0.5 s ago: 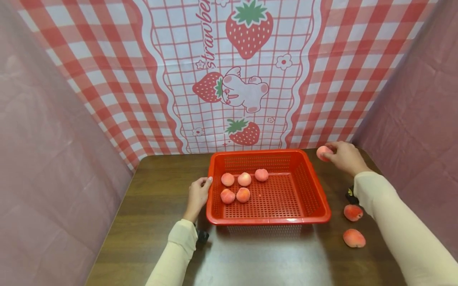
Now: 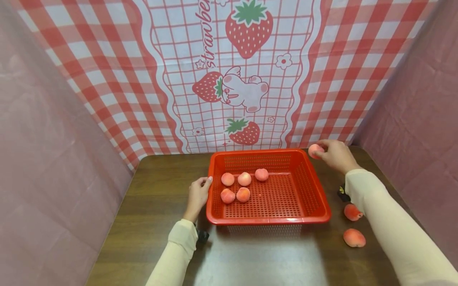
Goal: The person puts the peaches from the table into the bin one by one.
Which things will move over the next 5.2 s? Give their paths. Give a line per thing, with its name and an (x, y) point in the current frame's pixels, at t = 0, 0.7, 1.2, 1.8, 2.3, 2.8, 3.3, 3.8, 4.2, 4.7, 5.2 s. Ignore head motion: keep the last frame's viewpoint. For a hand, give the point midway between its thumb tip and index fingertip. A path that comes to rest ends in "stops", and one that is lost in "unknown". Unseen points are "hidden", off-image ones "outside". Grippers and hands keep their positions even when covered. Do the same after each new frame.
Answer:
pink-orange peach: (315, 151) (304, 152) (298, 155) (290, 159) (287, 163) (283, 169) (281, 174) stops
right hand: (318, 148) (307, 149) (301, 151) (292, 155) (289, 160) (285, 165) (282, 170) stops

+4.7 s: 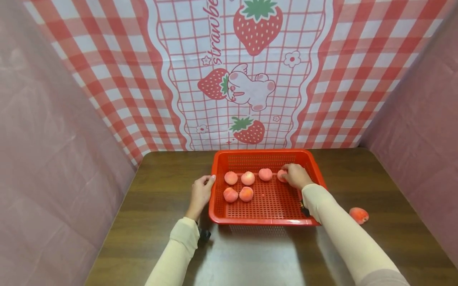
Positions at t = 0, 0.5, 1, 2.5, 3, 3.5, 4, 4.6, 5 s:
right hand: (285, 171) (285, 170) (287, 169) (289, 165) (290, 164) (294, 161) (299, 160) (308, 159) (315, 162)

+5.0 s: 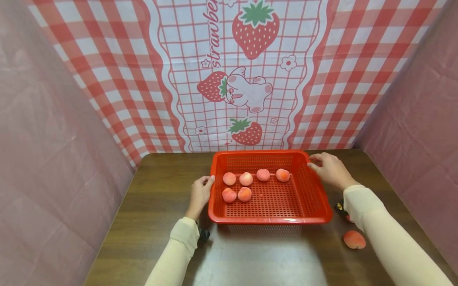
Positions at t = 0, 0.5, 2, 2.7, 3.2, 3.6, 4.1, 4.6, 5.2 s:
pink-orange peach: (354, 239) (354, 239) (354, 239) (354, 239) (354, 242) (352, 242) (348, 235) (345, 233) (345, 233)
right hand: (311, 162) (321, 167) (341, 204) (346, 224) (346, 233) (354, 237) (350, 235) (347, 233) (347, 231)

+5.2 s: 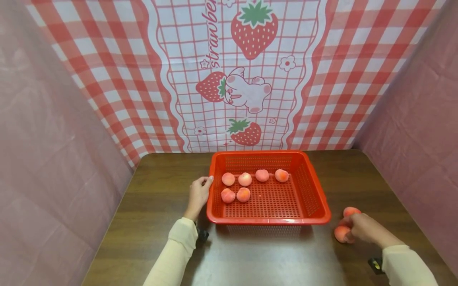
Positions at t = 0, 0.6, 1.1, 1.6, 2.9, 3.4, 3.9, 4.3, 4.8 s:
pink-orange peach: (343, 234) (343, 234) (344, 234) (344, 234) (343, 234) (346, 228) (348, 214) (349, 208) (348, 201)
right hand: (346, 232) (347, 232) (346, 232) (345, 232) (344, 231) (347, 224) (352, 212) (351, 204) (351, 198)

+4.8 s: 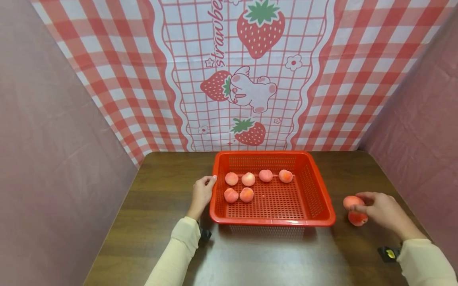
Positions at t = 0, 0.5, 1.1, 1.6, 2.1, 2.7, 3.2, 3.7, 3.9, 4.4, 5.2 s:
pink-orange peach: (354, 203) (350, 195) (347, 186) (337, 178) (328, 173) (321, 169) (312, 168) (304, 169) (300, 170) (294, 173) (284, 178)
right hand: (356, 200) (353, 194) (350, 186) (341, 179) (332, 174) (323, 168) (315, 166) (306, 167) (303, 168) (296, 172) (285, 177)

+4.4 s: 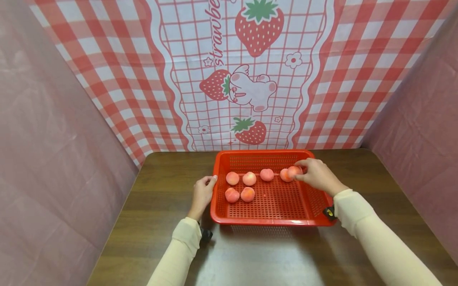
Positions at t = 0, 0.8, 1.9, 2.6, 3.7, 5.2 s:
pink-orange peach: (295, 172) (285, 178) (276, 188) (272, 190) stops
right hand: (297, 171) (286, 176) (276, 185) (273, 189) stops

